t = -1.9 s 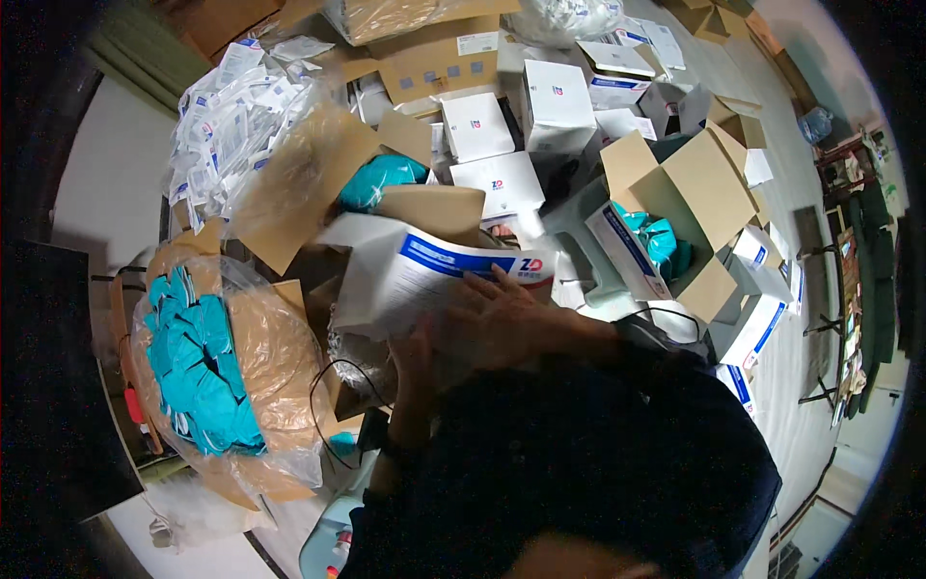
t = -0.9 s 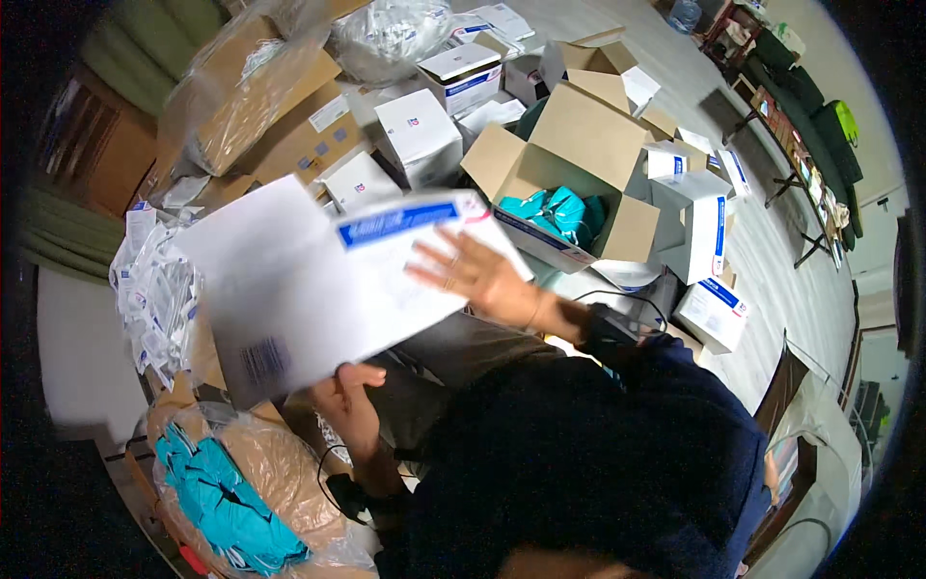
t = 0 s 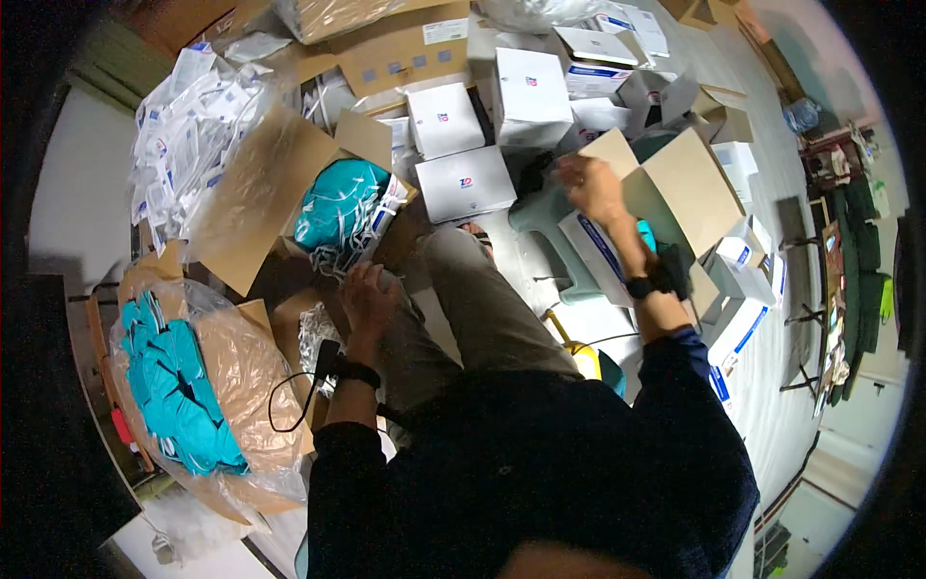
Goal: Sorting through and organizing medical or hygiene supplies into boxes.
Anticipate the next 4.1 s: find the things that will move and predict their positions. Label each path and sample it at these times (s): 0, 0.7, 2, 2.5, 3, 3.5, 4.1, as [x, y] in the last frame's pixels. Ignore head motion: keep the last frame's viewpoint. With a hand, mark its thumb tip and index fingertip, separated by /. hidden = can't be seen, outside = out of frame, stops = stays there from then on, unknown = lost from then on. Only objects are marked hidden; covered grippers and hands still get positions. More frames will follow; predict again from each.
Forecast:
white lidded carton of packaged masks: [531, 94] [514, 87] [463, 146] [462, 146] [462, 147] [451, 146] [453, 146]
left hand: [389, 283]/[377, 266] [376, 288]/[366, 281] [460, 210]/[456, 214] [485, 192]/[477, 191] [455, 175]/[440, 171] [432, 167]/[422, 165] [436, 174]/[431, 167]
right hand: [558, 177]/[562, 166] [498, 124]/[530, 105] [502, 197]/[505, 163] [490, 191]/[495, 164] [488, 180]/[494, 145] [471, 172]/[480, 138] [474, 175]/[479, 141]

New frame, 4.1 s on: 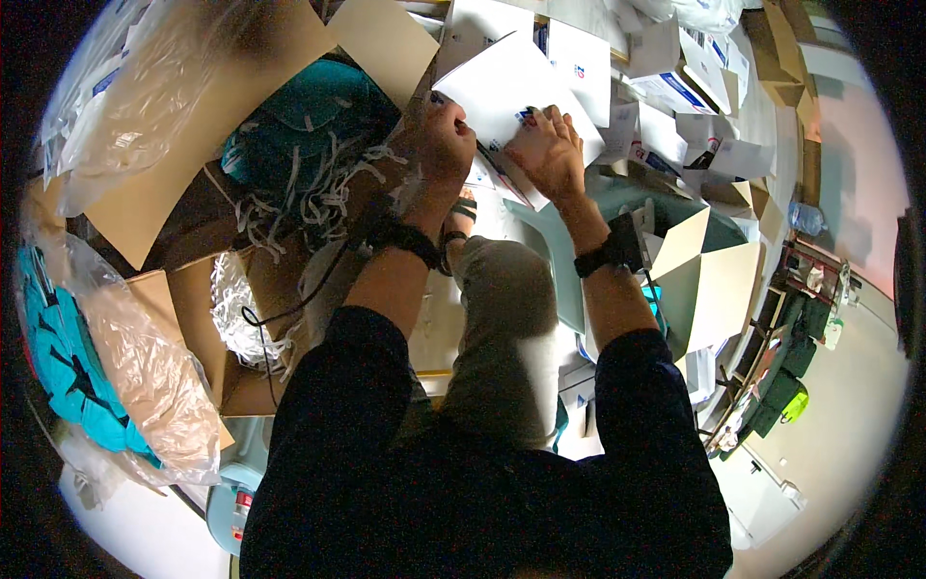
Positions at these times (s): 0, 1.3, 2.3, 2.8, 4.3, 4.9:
white lidded carton of packaged masks: [517, 113] [529, 118] [532, 114] [519, 118] [506, 121] [493, 133]
left hand: [462, 126]/[460, 115] [504, 159]/[498, 149] [499, 165]/[489, 171] [511, 163]/[497, 178] [467, 175]/[462, 165] [480, 188]/[471, 187]
right hand: [512, 150]/[538, 110] [531, 167]/[559, 116] [530, 144]/[544, 115] [506, 172]/[536, 115] [608, 130]/[603, 102] [536, 93]/[542, 86]

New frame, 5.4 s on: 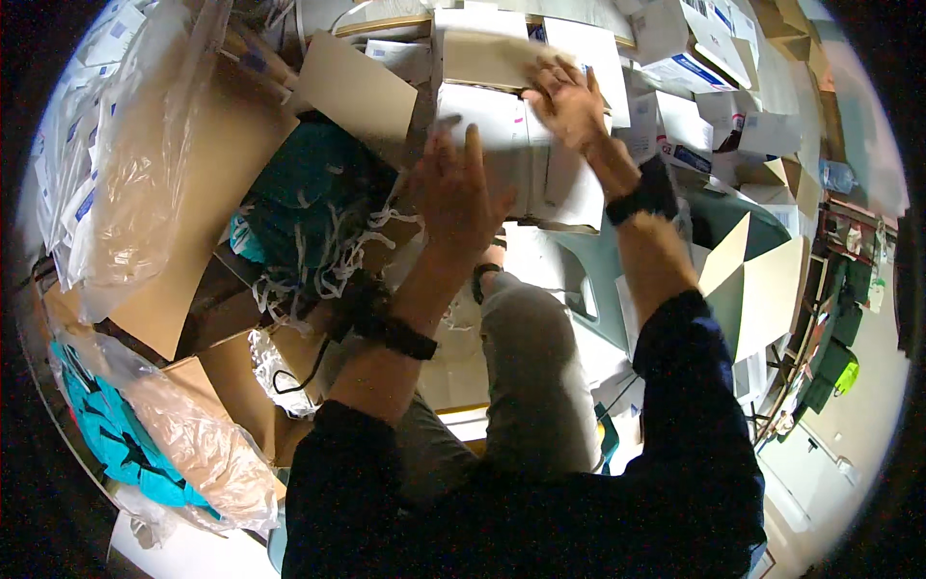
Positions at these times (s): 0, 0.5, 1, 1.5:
white lidded carton of packaged masks: [518, 149] [539, 150] [535, 150] [562, 151]
left hand: [508, 191]/[476, 137] [482, 171]/[462, 125] [437, 157]/[444, 127] [458, 164]/[435, 125]
right hand: [530, 95]/[545, 68] [607, 146]/[621, 129] [616, 170]/[620, 175] [632, 175]/[631, 170]

